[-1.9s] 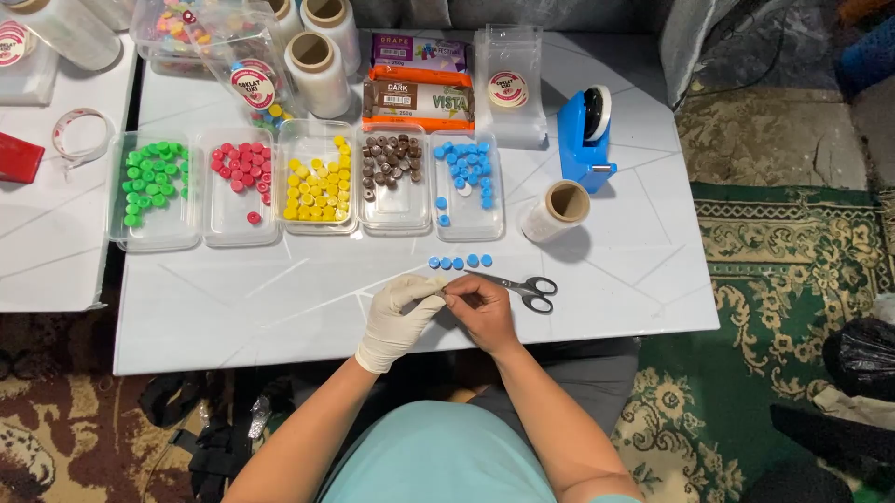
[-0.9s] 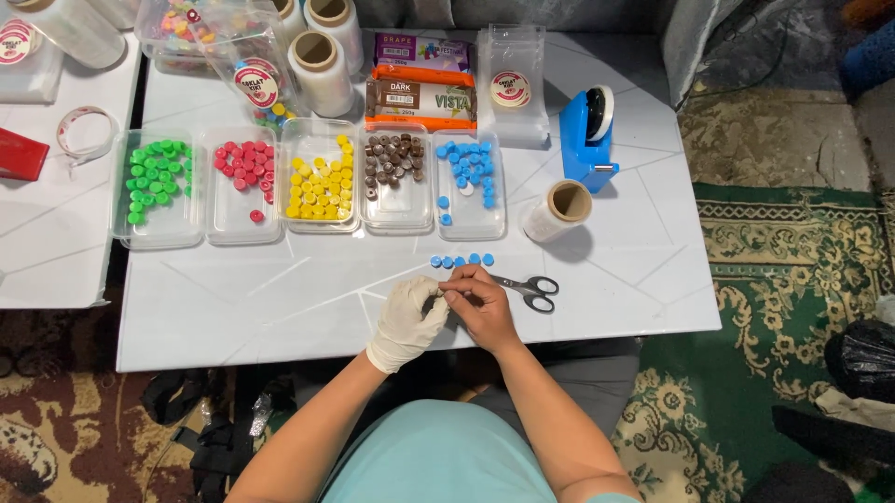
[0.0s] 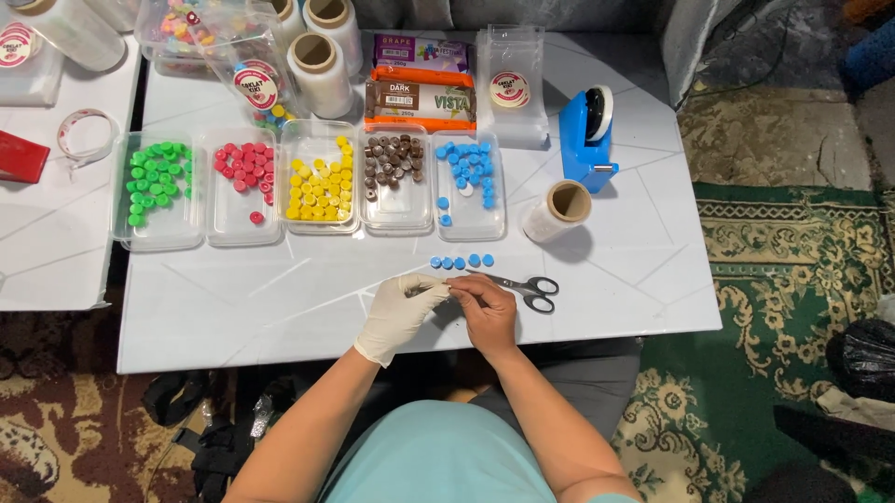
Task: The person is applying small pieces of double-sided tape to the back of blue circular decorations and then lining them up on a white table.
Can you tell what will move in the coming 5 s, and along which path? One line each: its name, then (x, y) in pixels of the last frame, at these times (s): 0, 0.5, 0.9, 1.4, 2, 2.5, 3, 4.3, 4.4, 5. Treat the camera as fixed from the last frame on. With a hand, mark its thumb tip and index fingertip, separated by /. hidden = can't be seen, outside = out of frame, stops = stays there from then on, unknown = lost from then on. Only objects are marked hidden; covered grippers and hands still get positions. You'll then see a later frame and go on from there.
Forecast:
left hand: (455, 288)/(450, 288) (451, 283)/(446, 283) (438, 279)/(432, 292) (453, 286)/(450, 283) (451, 290)/(451, 282) (452, 306)/(448, 287) (451, 299)/(447, 286) (448, 291)/(447, 295) stops
right hand: (453, 286)/(449, 284) (445, 288)/(443, 281) (431, 298)/(437, 282) (444, 290)/(441, 284) stops

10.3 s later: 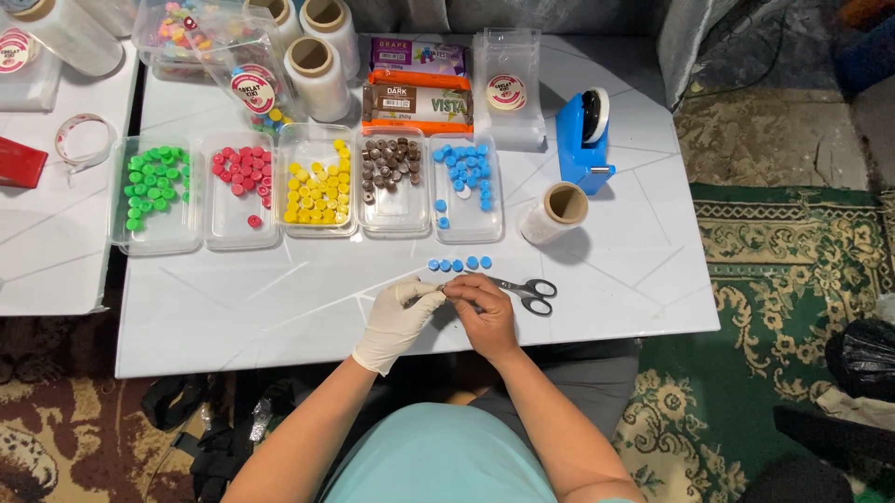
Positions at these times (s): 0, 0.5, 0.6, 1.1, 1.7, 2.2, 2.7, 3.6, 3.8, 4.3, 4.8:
small piece of clear tape: hidden hidden hidden hidden hidden hidden (603, 174) (487, 278) (445, 293) (440, 294) (435, 294)
right hand: (450, 292)/(445, 290) (446, 299)/(451, 284) (445, 297)/(450, 285) (444, 303)/(445, 298) (624, 206)/(629, 199) (613, 159)/(602, 159) (602, 180)/(599, 192) (496, 274)/(488, 272) (449, 293)/(450, 274) (444, 295)/(444, 293) (442, 297)/(439, 294)

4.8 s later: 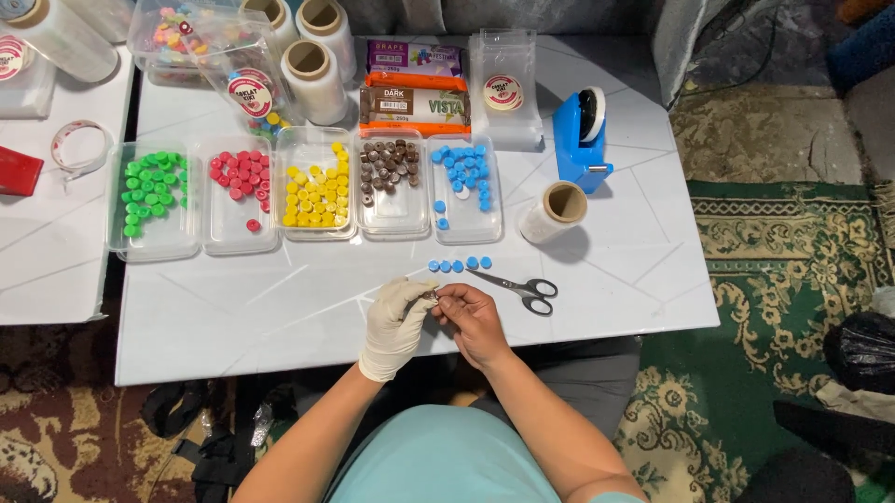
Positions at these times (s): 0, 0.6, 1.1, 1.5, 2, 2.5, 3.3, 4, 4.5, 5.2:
small brown chocolate in clear film: (431, 295) (429, 296) (434, 306) (435, 318) (434, 332) (432, 328) (431, 289) stops
left hand: (436, 296)/(434, 286) (434, 299)/(429, 291) (443, 313)/(430, 302) (449, 331)/(430, 317) (450, 347)/(423, 329) (446, 342)/(420, 325) (443, 297)/(425, 273) (433, 294)/(426, 277) (431, 292)/(419, 280) (432, 290)/(424, 288)
right hand: (442, 298)/(438, 294) (438, 300)/(433, 291) (441, 306)/(436, 296) (442, 313)/(435, 304) (436, 332)/(429, 326) (434, 327)/(423, 322) (437, 299)/(430, 290) (433, 301)/(425, 285) (435, 304)/(432, 269) (433, 301)/(423, 284)

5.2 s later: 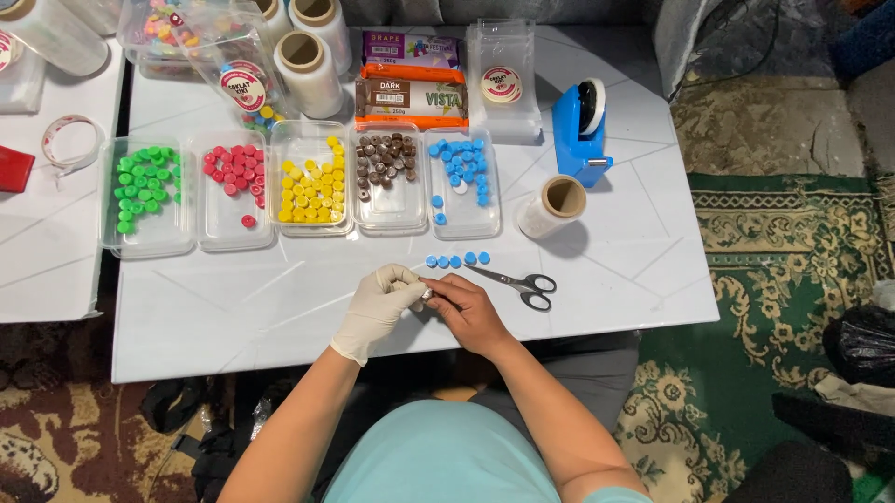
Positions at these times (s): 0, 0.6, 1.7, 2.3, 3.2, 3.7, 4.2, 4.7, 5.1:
left hand: (429, 287)/(421, 284) (431, 284)/(423, 287) (423, 284)/(415, 289) (421, 285)/(414, 291) (426, 294)/(420, 283) (436, 297)/(428, 288) (446, 300)/(438, 291) (420, 290)/(423, 276) (437, 294)/(441, 287)
right hand: (430, 297)/(420, 280) (432, 295)/(426, 276) (457, 282)/(445, 295) (428, 314)/(432, 298) (434, 302)/(428, 291) (449, 288)/(439, 291) (431, 305)/(434, 280) (432, 306)/(447, 257) (428, 306)/(417, 282)

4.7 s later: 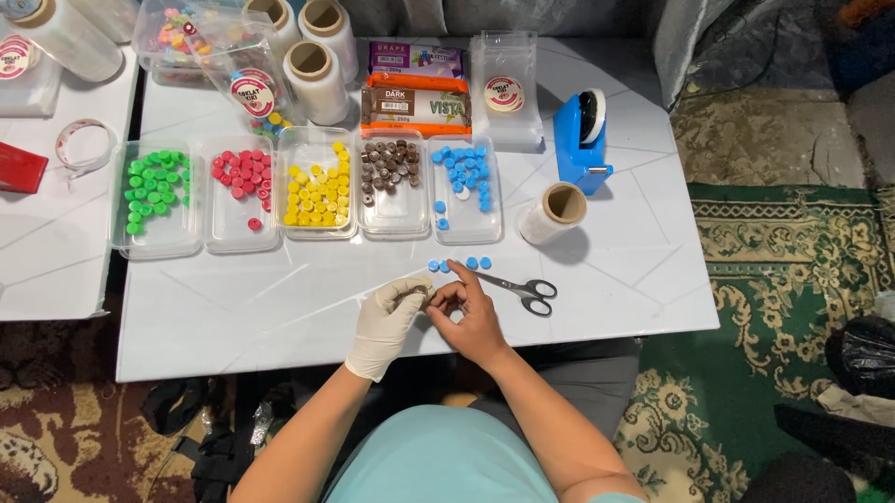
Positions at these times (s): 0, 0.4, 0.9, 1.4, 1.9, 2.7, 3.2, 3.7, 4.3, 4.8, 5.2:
left hand: (422, 293)/(425, 280) (439, 298)/(443, 291) (426, 295)/(433, 282) (435, 304)/(437, 287) (438, 303)/(439, 288) (434, 300)/(435, 285) (434, 299)/(436, 284) (431, 300)/(434, 287) (444, 301)/(440, 296) (444, 301)/(442, 302) (439, 294)/(439, 292)
right hand: (434, 309)/(449, 261) (430, 308)/(419, 284) (436, 304)/(442, 291) (433, 308)/(438, 295) (445, 297)/(440, 296) (456, 285)/(444, 280) (440, 300)/(440, 283) (439, 300)/(444, 283) (436, 305)/(432, 290) stops

